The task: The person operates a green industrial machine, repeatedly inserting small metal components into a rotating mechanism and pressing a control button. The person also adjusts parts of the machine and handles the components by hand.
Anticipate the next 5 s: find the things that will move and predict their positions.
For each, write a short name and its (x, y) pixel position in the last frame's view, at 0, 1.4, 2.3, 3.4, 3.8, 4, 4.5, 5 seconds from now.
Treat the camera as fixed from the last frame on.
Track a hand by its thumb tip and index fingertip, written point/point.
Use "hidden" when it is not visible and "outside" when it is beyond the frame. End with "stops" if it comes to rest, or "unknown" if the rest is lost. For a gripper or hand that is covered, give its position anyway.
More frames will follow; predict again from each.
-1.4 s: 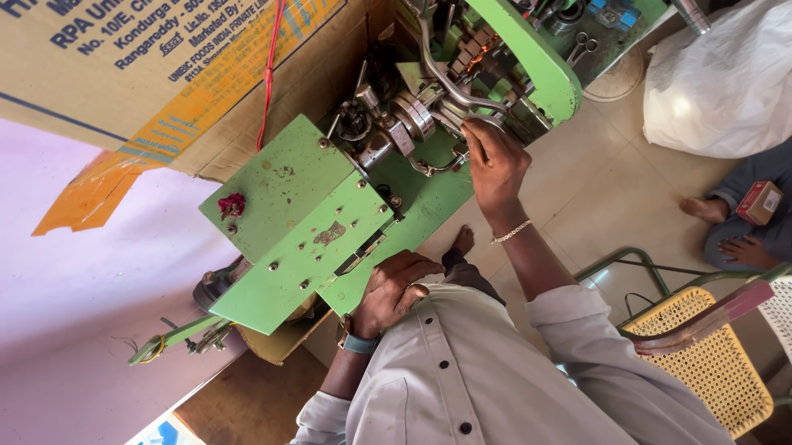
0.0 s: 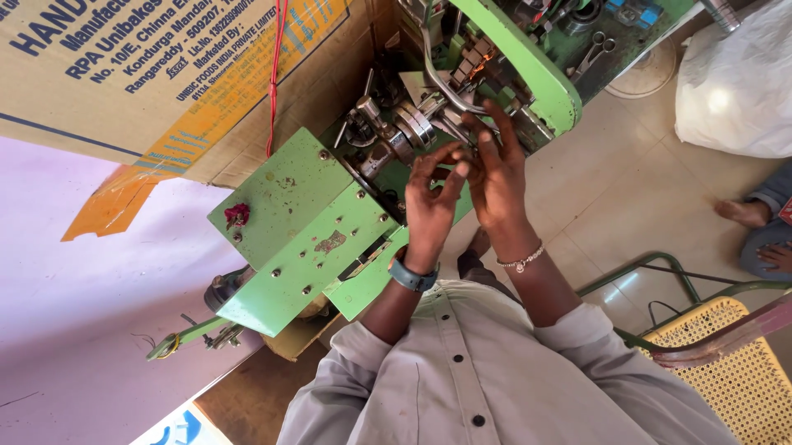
curved steel winding flyer arm: (450, 130) (497, 146) (521, 138) (552, 134) (510, 146) (510, 146) (510, 146) (481, 156)
small thin metal tool: hidden hidden hidden hidden (598, 158) (604, 128) (590, 97) hidden
left hand: (466, 169)/(456, 146) (514, 236)/(514, 225) (477, 226)/(490, 234) (478, 235)/(495, 247) (475, 222)/(475, 220) (497, 191)/(491, 178) (559, 167)/(543, 152) (543, 185)/(535, 159)
right hand: (482, 135)/(490, 104) (503, 143)/(507, 148) (500, 140)/(504, 132) (509, 147)/(503, 145) (617, 161)/(608, 160) (616, 132)/(610, 131) (598, 108)/(590, 95) (575, 108)/(573, 100)

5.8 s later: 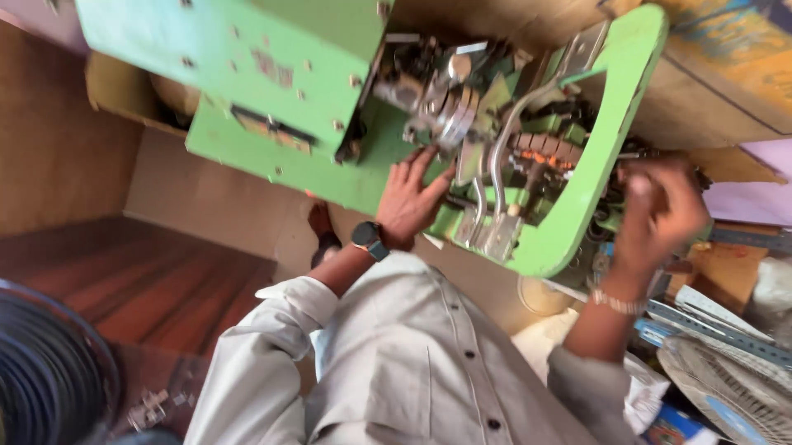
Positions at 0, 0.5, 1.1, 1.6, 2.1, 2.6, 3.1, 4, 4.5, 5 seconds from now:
curved steel winding flyer arm: (415, 133) (496, 81) stops
round slotted stator with copper coils: (547, 152) (548, 170) (549, 159) (561, 158) (559, 146) (549, 132) (539, 124) (539, 128) (539, 136) (535, 143)
thin copper wire strand: hidden hidden hidden hidden hidden hidden (451, 256) (433, 240) (437, 245) hidden
left hand: (434, 194)/(449, 171) (392, 220)/(356, 187) (525, 141)/(527, 121) (549, 117)/(538, 110) (454, 163)/(458, 151) (447, 264)/(440, 245) (445, 267)/(442, 261) (427, 251)/(426, 245) (432, 255)/(430, 246) (405, 259)/(406, 257)
right hand: (636, 175)/(629, 174) (530, 179)/(532, 158) (541, 169)/(544, 153) (554, 172)/(554, 158) (561, 169)/(558, 156) (556, 168)/(549, 150) (553, 157)/(550, 142) (557, 160)/(557, 146) (548, 159)/(550, 140) (539, 173)/(534, 152)

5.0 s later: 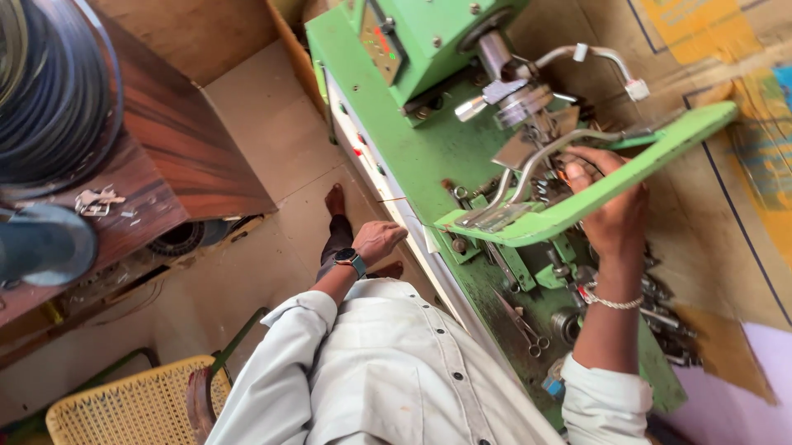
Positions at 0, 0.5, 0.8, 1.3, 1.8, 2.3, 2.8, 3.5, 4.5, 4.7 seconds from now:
curved steel winding flyer arm: (592, 52) (592, 52) (617, 77) (475, 112) (465, 109) stops
round slotted stator with copper coils: (577, 171) (576, 169) (586, 177) (591, 174) (586, 166) (593, 156) (589, 160) (577, 151) (613, 179) (626, 189)
left hand: (397, 237)/(398, 236) (375, 167)/(376, 152) (672, 69)/(676, 47) (482, 206)/(474, 198) (459, 197)/(480, 204) (453, 196)/(484, 189) (442, 183)/(465, 156) (365, 180)/(351, 162) (325, 246)/(330, 242) (330, 248)/(333, 242)
right hand: (572, 164)/(577, 155) (568, 167)/(578, 165) (574, 170)/(582, 165) (577, 164)/(588, 158) (566, 171)/(578, 145) (569, 167)/(586, 142) (567, 161)/(582, 154) (568, 169)/(584, 158) (589, 174)/(593, 157) (612, 185)/(616, 165)

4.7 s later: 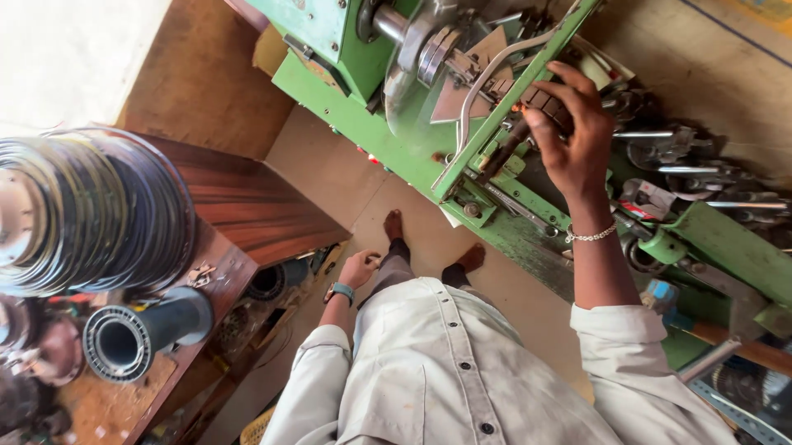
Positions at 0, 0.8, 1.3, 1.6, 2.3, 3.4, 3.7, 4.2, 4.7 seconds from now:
round slotted stator with copper coils: (542, 109) (558, 194) stops
left hand: (377, 261)/(379, 255) (377, 237)/(402, 239) (541, 259)/(569, 281) (545, 240)/(590, 269) (548, 242)/(591, 275) (559, 247)/(591, 269) (557, 247)/(590, 266) (553, 253)/(590, 272) (553, 231)/(596, 261)
right hand: (533, 110)/(540, 85) (525, 272)/(521, 267) (502, 355)/(493, 348) (515, 352)/(504, 331) (509, 360)/(516, 326) (507, 353)/(527, 346) (521, 360)/(536, 348) (532, 350)/(555, 335) (523, 336)/(531, 326)

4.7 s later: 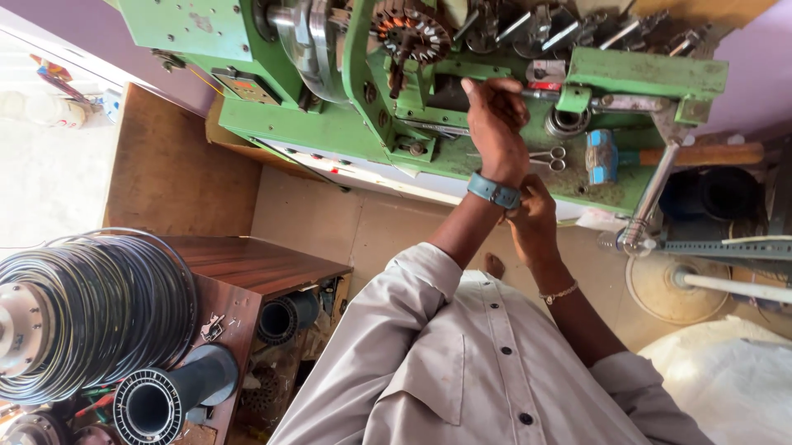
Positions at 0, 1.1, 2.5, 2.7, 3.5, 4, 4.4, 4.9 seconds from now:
left hand: (462, 86)/(513, 92) (454, 84)/(509, 93) (503, 61)/(534, 90) (544, 74)/(548, 99) (533, 49)/(539, 79) (500, 58)/(511, 84) (469, 85)/(507, 103) (510, 104)/(525, 125)
right hand: (506, 206)/(510, 195) (492, 219)/(497, 210) (482, 199)/(481, 181) (477, 198)/(473, 174) (479, 194)/(473, 168) (498, 193)/(485, 177) (487, 207)/(482, 183) (472, 209)/(475, 181)

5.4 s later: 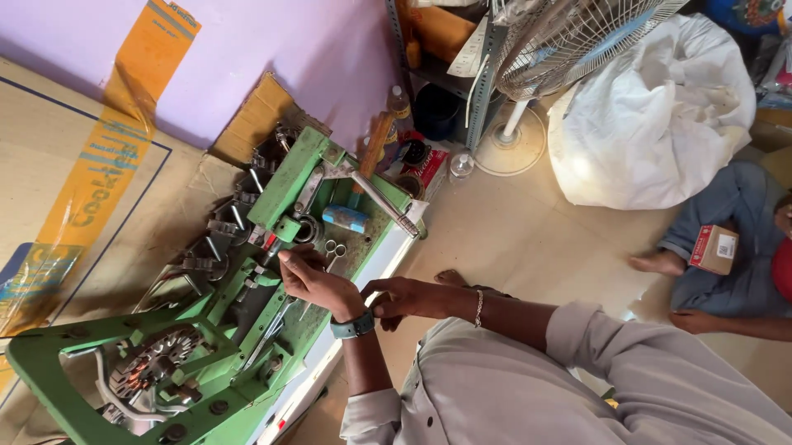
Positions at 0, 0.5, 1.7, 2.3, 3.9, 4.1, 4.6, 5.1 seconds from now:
curved steel winding flyer arm: hidden hidden (189, 381) (209, 363) (181, 392) (194, 394) (196, 392) (209, 398)
round slotted stator with copper coils: (157, 358) (157, 358) (157, 358) (157, 358) (157, 358) (157, 358) (135, 354) (142, 367)
steel lever handle: (384, 204) (384, 204) (384, 204) (400, 217) hidden (402, 119) stops
left hand: (279, 260)/(312, 256) (291, 260)/(318, 257) (236, 380)/(221, 373) (262, 348)/(246, 339) (254, 384)/(240, 378) (252, 389)/(244, 374) (251, 379)/(243, 373) (241, 399)/(233, 395)
right hand: (374, 312)/(359, 305) (378, 319)/(365, 308) (458, 138)/(456, 140) (423, 159)/(422, 157) unknown

